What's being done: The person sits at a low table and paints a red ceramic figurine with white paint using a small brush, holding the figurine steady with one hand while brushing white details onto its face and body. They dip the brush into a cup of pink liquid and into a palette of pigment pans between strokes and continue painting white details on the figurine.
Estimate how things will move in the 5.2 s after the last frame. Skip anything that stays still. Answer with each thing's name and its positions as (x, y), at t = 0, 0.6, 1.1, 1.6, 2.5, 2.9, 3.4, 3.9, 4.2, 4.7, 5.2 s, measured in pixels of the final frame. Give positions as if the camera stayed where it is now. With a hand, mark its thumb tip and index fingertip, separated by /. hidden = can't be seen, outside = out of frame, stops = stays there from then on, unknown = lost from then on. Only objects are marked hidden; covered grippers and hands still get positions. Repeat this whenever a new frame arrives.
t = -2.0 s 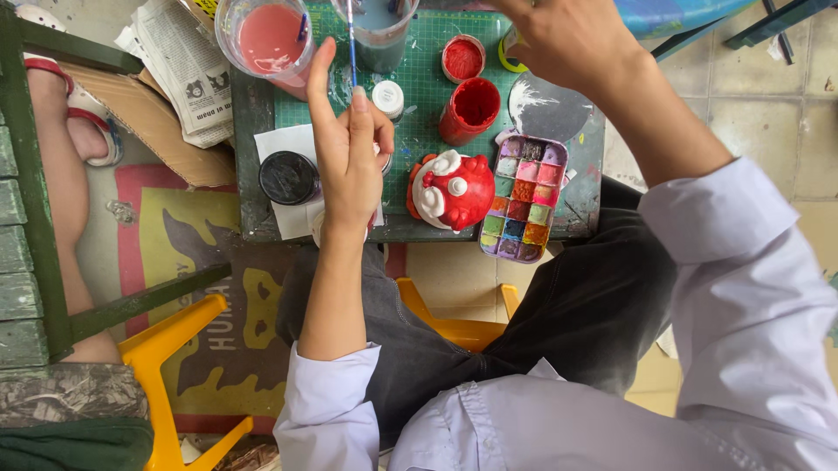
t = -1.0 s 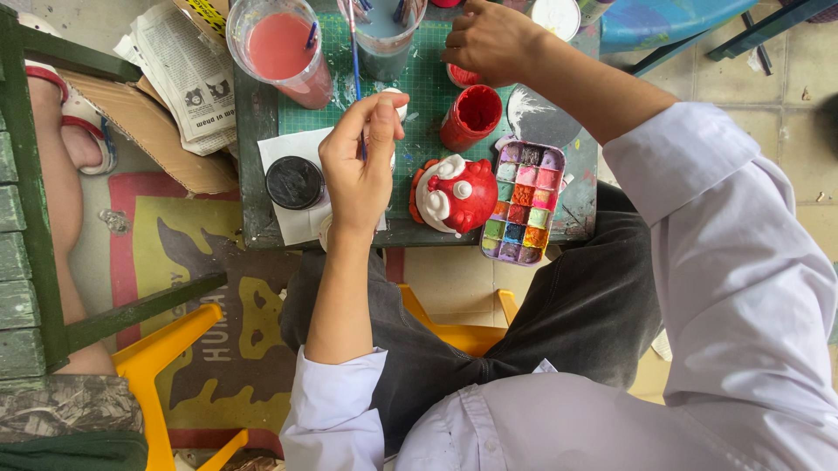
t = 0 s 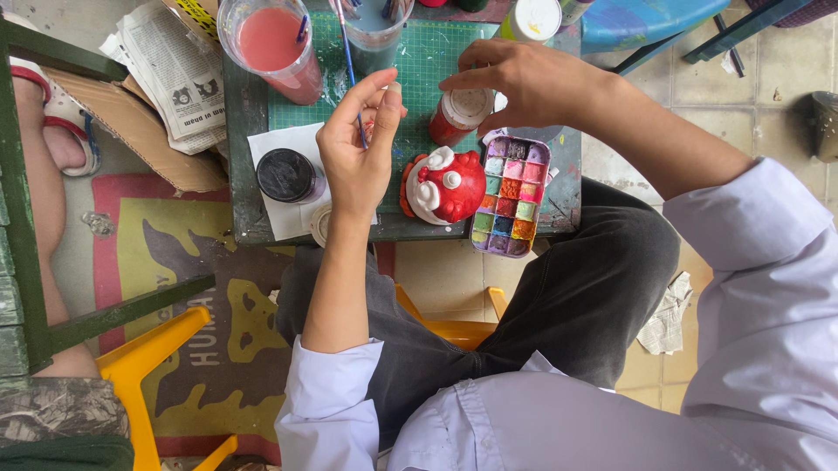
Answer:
thin blue paintbrush: (351, 72) (358, 72) (338, 63) (348, 59) (368, 64) (376, 63) (373, 71) (379, 64) (365, 65) (367, 65) (411, 87)
red paint jar: (454, 122) (453, 111) (455, 60) (442, 115) (452, 137) (450, 141) (454, 143) (450, 132) (445, 133) (486, 62) (468, 85)
white lid of the red paint jar: (467, 102) (474, 88) (521, 22) (512, 97) (526, 133) (526, 149) (521, 144) (514, 135) (510, 132) (537, 37) (482, 60)
left hand: (396, 99)/(392, 74) (406, 98)/(400, 72) (405, 89)/(374, 46) (393, 111)/(400, 72) (398, 125)/(415, 79) (387, 116)/(417, 83) (391, 122)/(414, 81) (385, 107)/(420, 88) (381, 109)/(409, 89) (388, 98)/(407, 70) (445, 112)/(453, 102)
right hand: (486, 131)/(445, 84) (475, 121)/(463, 51) (510, 79)/(518, 23) (497, 113)/(518, 89) (513, 145)/(523, 115) (516, 195)/(527, 97) (514, 142)/(515, 130) (500, 179)/(520, 89) (498, 137)/(506, 130) (508, 57)/(536, 38) (471, 72)/(504, 28)

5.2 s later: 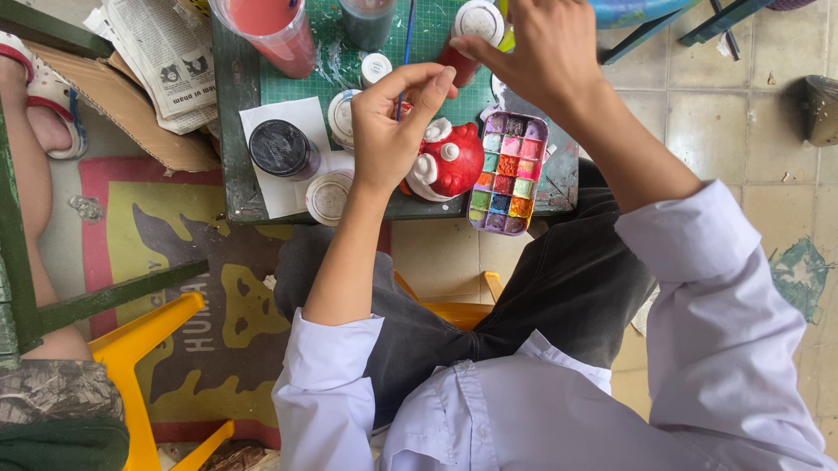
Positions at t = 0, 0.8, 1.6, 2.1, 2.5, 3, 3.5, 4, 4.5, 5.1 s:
thin blue paintbrush: (407, 52) (550, 129) (587, 122) (552, 112) (481, 130) (482, 124) (508, 107) (558, 100) (571, 86) (575, 73)
small white paint bottle: (375, 81) (375, 81) (375, 81) (375, 81) (375, 81) (375, 81) (375, 81) hidden hidden (524, 105)
small white bottle cap: (376, 67) (376, 67) (376, 67) (376, 67) (376, 67) (376, 67) (376, 67) hidden hidden (501, 98)
left hand: (441, 78)/(450, 70) (494, 187)/(503, 140) (460, 145)/(456, 131) (410, 179)/(415, 169) (411, 177)/(413, 174) (419, 180)/(415, 166) (407, 155)/(408, 155) (366, 74)/(362, 60) (363, 77)/(361, 45) (511, 124)/(502, 66)
right hand: (468, 43)/outside (544, 115)/(548, 105) (589, 119)/(565, 120) (534, 146)/(528, 127) (451, 157)/(458, 139) (450, 149)/(457, 137) (492, 133)/(483, 113) (583, 92)/(566, 81) (596, 103)/(548, 113) (497, 134)/(557, 116)

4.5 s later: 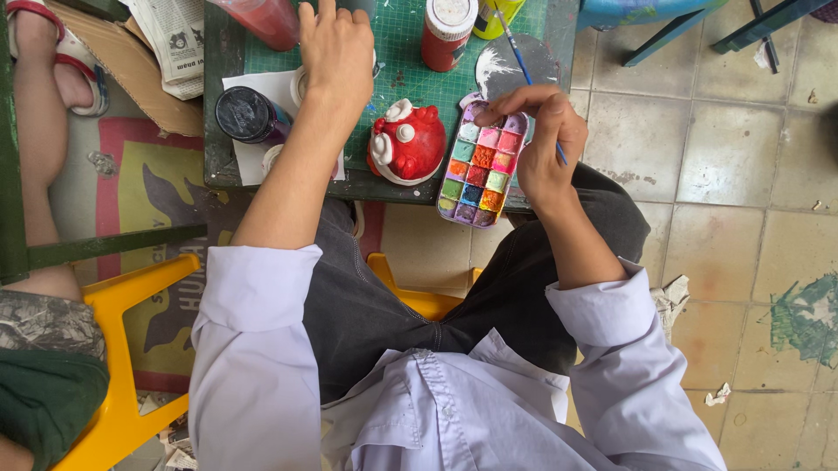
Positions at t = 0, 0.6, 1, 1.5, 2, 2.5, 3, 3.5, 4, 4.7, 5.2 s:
thin blue paintbrush: (529, 81) (535, 67) (537, 76) (544, 82) (556, 103) (584, 98) (574, 88) (511, 78) (501, 66) (553, 79) (487, 81)
small white paint bottle: hidden (480, 97) (490, 102) (500, 101) (507, 119) (525, 101) (529, 110) (477, 89) (458, 85) (449, 90) (449, 90)
small white bottle cap: hidden (448, 86) (463, 88) (470, 83) (474, 107) (426, 32) (391, 57) (387, 62) (382, 68) stops
left hand: (351, 60)/(350, 26) (456, 115)/(443, 53) (481, 116)/(467, 59) (488, 102)/(472, 57) (505, 117)/(460, 97) (443, 35)/(417, 54) (393, 85)/(384, 44) (390, 63)/(386, 38) (401, 207)/(400, 220) (410, 224)/(387, 197) (413, 222)/(382, 193)
right hand: (550, 100)/(508, 108) (457, 126)/(514, 111) (469, 127)/(521, 134) (478, 124)/(530, 128) (489, 135)/(538, 146) (505, 123)/(558, 135) (498, 128)/(554, 123) (455, 106)/(502, 98) (442, 106)/(484, 90) (550, 79)/(531, 66) (476, 78)/(477, 71)

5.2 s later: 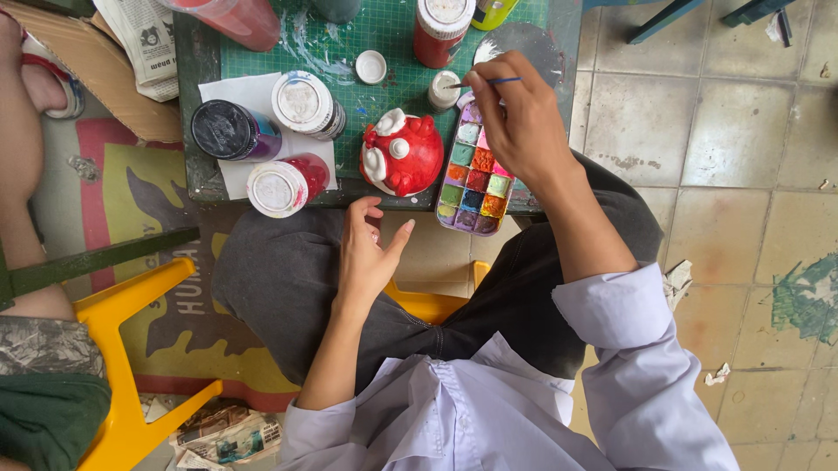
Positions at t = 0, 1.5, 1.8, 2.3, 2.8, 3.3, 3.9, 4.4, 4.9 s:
thin blue paintbrush: (484, 82) (585, 104) (505, 127) (465, 185) (470, 183) (471, 194) (465, 206) (464, 206) (446, 219)
left hand: (410, 227)/(376, 198) (426, 255)/(392, 240) (476, 302)/(462, 284) (483, 270)/(477, 256) (479, 267)/(475, 259) (480, 265)/(476, 262) (477, 262)/(480, 258) (477, 261)/(480, 261) (489, 257)/(488, 254)
right hand: (472, 79)/(474, 72) (593, 84)/(570, 109) (487, 123)/(484, 124) (438, 191)/(448, 171) (438, 195)/(448, 171) (443, 214)/(450, 181) (436, 231)/(445, 190) (435, 232)/(444, 190) (424, 241)/(435, 197)

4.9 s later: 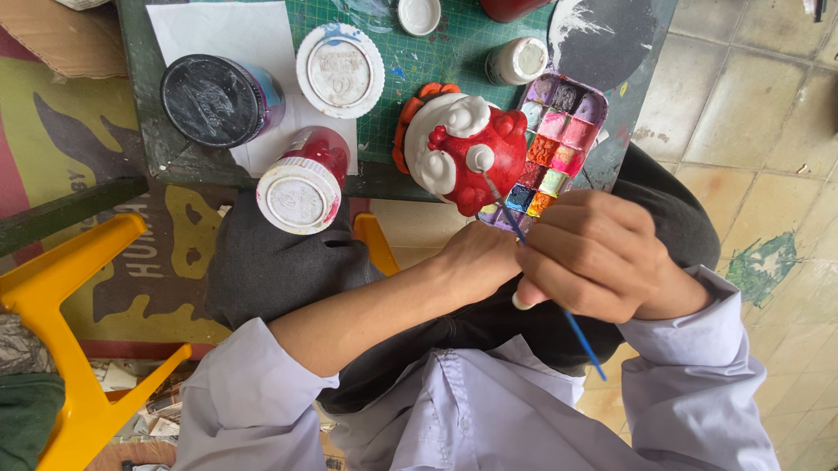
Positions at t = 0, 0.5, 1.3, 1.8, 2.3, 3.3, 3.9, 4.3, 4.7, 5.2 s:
thin blue paintbrush: (543, 272) (542, 271) (618, 240) (704, 153) (604, 227) (684, 177) (603, 60) (569, 54) (592, 42) (808, 243)
red and white ceramic figurine: (462, 149) (462, 149) (462, 149) (462, 149) (462, 149) (462, 149) (462, 149) (458, 150) (466, 145) (511, 205)
left hand: (521, 259)/(520, 255) (519, 261)/(518, 258) (501, 263)/(505, 260) (508, 276)/(504, 260) (506, 281)/(501, 263) (509, 278)/(500, 264) (477, 199)/(378, 136) (490, 181)/(404, 116) (487, 166)/(422, 114) (483, 234)/(483, 160)
right hand: (508, 293)/(530, 242) (511, 296)/(534, 246) (601, 241)/(592, 208) (761, 159)/(717, 146) (582, 216)/(580, 197) (681, 170)/(656, 149) (594, 52)/(599, 48) (550, 53)/(562, 48) (590, 36)/(592, 38) (824, 245)/(776, 226)

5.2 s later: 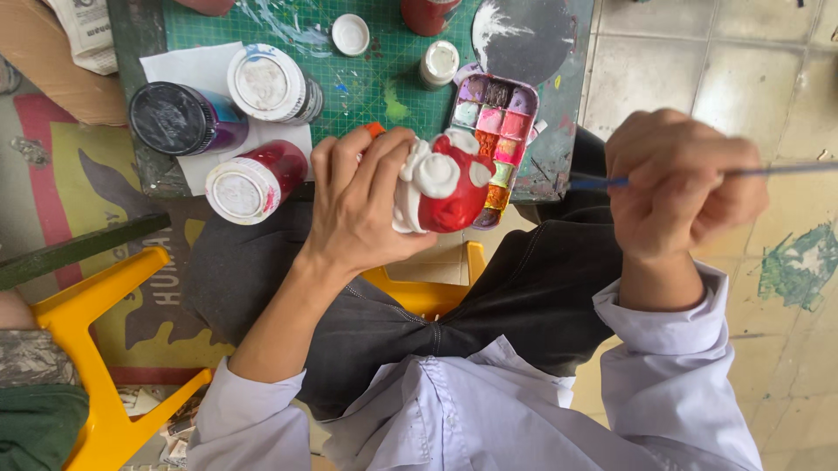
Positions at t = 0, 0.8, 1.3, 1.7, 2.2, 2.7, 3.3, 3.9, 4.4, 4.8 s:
thin blue paintbrush: (694, 177) (617, 198) (609, 190) (605, 195) (607, 207) (617, 241) (605, 244) (597, 246) (603, 258) (628, 255)
red and white ceramic figurine: (432, 183) (443, 231) (444, 235) (444, 236) (445, 236) (444, 232) (444, 232) (444, 234) (443, 233) (452, 248)
left hand: (432, 222)/(407, 147) (456, 257)/(425, 198) (453, 251)/(427, 202) (453, 252)/(427, 206) (452, 254)/(429, 206) (461, 273)/(426, 205) (459, 272)/(426, 205) (450, 272)/(426, 206) (447, 275)/(425, 206) (445, 295)/(438, 213)
right hand: (699, 173)/(670, 168) (599, 206)/(574, 207) (586, 195)/(568, 206) (587, 201)/(567, 210) (593, 215)/(568, 218) (596, 251)/(569, 234) (578, 254)/(557, 236) (574, 257)/(554, 239) (579, 273)/(558, 251) (615, 269)/(588, 241)

